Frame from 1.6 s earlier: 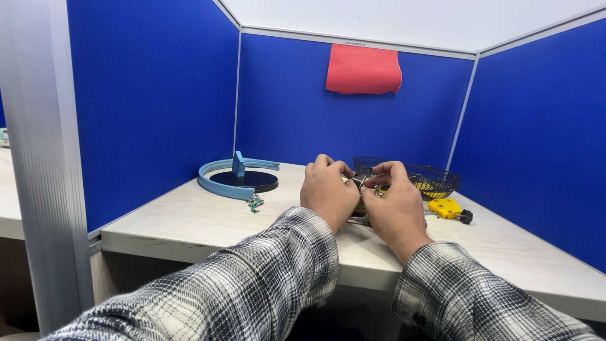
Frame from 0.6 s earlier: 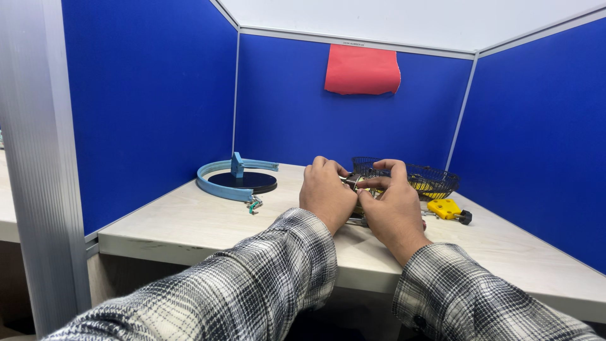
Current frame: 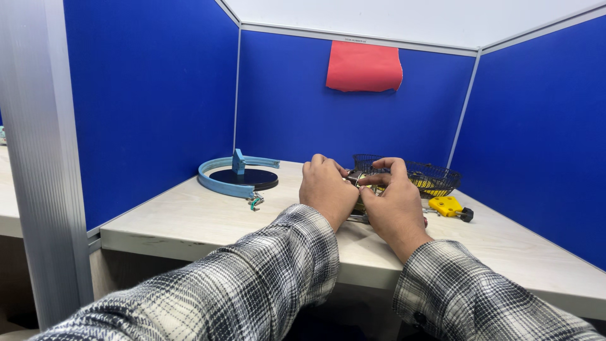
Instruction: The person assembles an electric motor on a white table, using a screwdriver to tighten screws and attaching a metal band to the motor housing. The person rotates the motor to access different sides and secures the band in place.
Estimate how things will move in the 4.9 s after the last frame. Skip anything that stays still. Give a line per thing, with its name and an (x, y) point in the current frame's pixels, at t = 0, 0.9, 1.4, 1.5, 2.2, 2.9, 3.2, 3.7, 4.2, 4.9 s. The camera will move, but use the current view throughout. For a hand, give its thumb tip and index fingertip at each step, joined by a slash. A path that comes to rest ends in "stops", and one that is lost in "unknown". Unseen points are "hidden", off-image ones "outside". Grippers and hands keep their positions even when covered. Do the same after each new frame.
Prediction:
left hand: (348, 183)/(342, 178) (347, 181)/(342, 173) (351, 186)/(342, 176) (350, 186)/(342, 176) (353, 186)/(342, 178) (355, 186)/(339, 176) (355, 187)/(343, 176) (350, 186)/(339, 175) (343, 183)/(340, 176) (352, 180)/(331, 163)
right hand: (364, 189)/(378, 168) (365, 189)/(377, 169) (365, 189)/(377, 171) (365, 189)/(377, 171) (366, 190)/(377, 171) (366, 188)/(377, 171) (365, 189)/(376, 171) (360, 195)/(373, 173) (369, 197)/(371, 173) (384, 185)/(389, 172)

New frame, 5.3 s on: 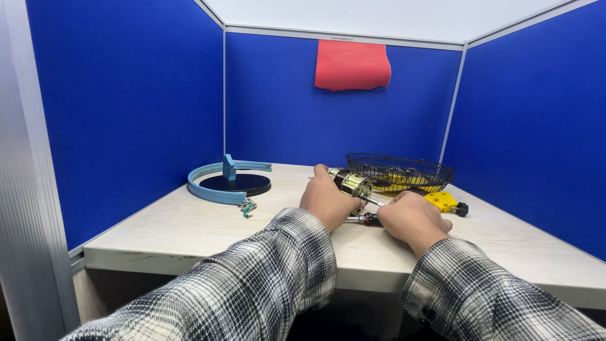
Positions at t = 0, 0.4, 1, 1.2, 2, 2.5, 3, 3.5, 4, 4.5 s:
metal electric motor: (349, 187) (311, 176) (319, 183) stops
red and black screwdriver: (371, 220) (381, 200) (367, 191) (364, 193) (362, 192) (364, 195) stops
left hand: (364, 205)/(327, 174) (325, 183)/(293, 171) (324, 184)/(311, 165) (327, 183)/(310, 164) (322, 183)/(311, 162) stops
right hand: (390, 215)/(391, 207) (400, 206)/(400, 211) (378, 199)/(379, 203) (368, 203)/(374, 206) (365, 198)/(370, 194) (364, 208)/(375, 203) (363, 200)/(371, 207) (365, 204)/(373, 203) stops

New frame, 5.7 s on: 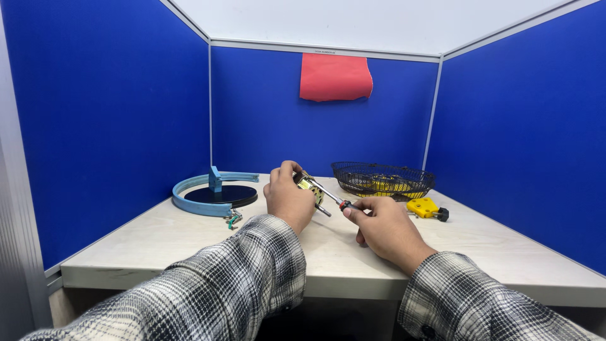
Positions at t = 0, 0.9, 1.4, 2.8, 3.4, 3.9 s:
left hand: (306, 196)/(302, 173) (307, 197)/(307, 170) (311, 201)/(312, 174) (322, 204)/(310, 174) stops
right hand: (346, 211)/(351, 218) (343, 211)/(351, 208) (342, 201)/(341, 221) (345, 199)/(327, 223) (343, 206)/(355, 224) (343, 200)/(338, 222)

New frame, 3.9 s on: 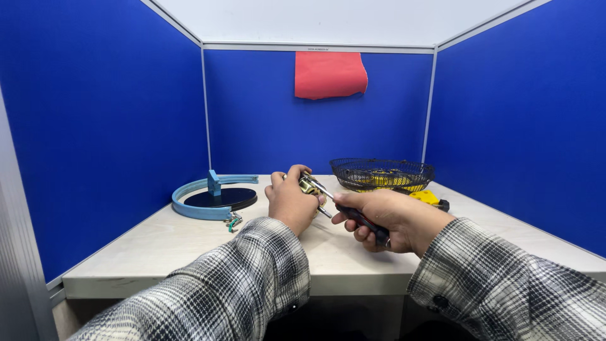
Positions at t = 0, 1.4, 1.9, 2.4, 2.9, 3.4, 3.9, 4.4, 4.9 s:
metal electric motor: (309, 189) (309, 190) (308, 191) (311, 193) (310, 191) (310, 190) (296, 189) (311, 203) (312, 206)
red and black screwdriver: (352, 213) (351, 199) (348, 215) (347, 204) (342, 217) (347, 213) (349, 207) (360, 206) (350, 220)
left hand: (323, 201)/(308, 174) (325, 202)/(309, 175) (321, 205)/(312, 177) (324, 204)/(311, 176) (320, 204)/(308, 177) (325, 202)/(305, 171) (321, 189)/(289, 171) (339, 198)/(312, 183) (284, 171)/(285, 173)
right hand: (342, 198)/(339, 220) (350, 205)/(359, 212) (345, 204)/(349, 230) (345, 209)/(356, 219) (335, 206)/(336, 231) (339, 212)/(343, 226) (356, 218)/(356, 222) (361, 217)/(371, 213) (354, 230)/(357, 215)

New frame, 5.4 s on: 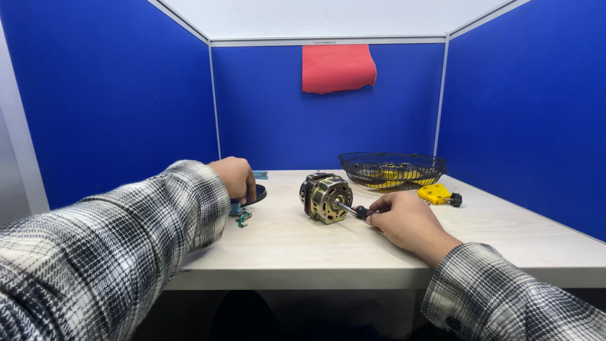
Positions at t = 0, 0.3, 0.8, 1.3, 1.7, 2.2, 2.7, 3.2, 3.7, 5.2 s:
metal electric motor: (326, 197) (326, 197) (326, 197) (326, 197) (326, 197) (337, 192) (339, 193) (343, 193) stops
red and black screwdriver: (365, 213) (365, 214) (366, 213) (377, 208) stops
long silver bolt: hidden hidden (266, 173) (319, 173) (376, 174) (369, 179) (352, 179) stops
left hand: (241, 202)/(252, 200) (242, 208)/(245, 207) (264, 177)/(266, 179) (340, 158)/(341, 153) (382, 173)/(377, 181) (339, 201)/(310, 172) (348, 198)/(321, 183) (342, 195)/(321, 184) (343, 195)/(335, 183) (340, 192)/(333, 188)
right hand: (369, 221)/(373, 215) (368, 223)/(371, 215) (370, 223)/(372, 214) (369, 196)/(383, 170) (383, 184)/(384, 176) (373, 189)/(377, 190) (359, 185)/(361, 185) (361, 186)/(362, 186) (361, 182)/(364, 181) (360, 184)/(362, 175)

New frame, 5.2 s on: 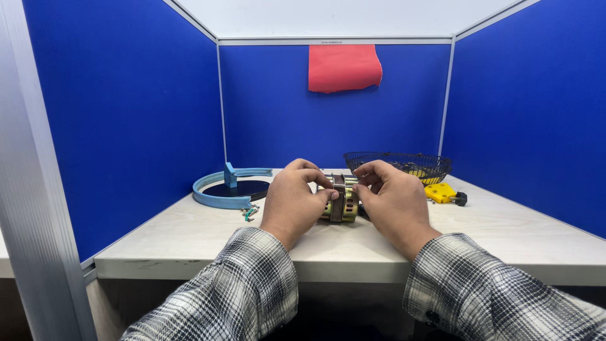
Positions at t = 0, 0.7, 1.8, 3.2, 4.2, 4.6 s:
left hand: (335, 195)/(328, 191) (307, 180)/(309, 181) (244, 198)/(254, 199) (330, 182)/(325, 186) (327, 184)/(325, 186) (327, 185)/(321, 190)
right hand: (356, 187)/(357, 177) (353, 190)/(355, 191) stops

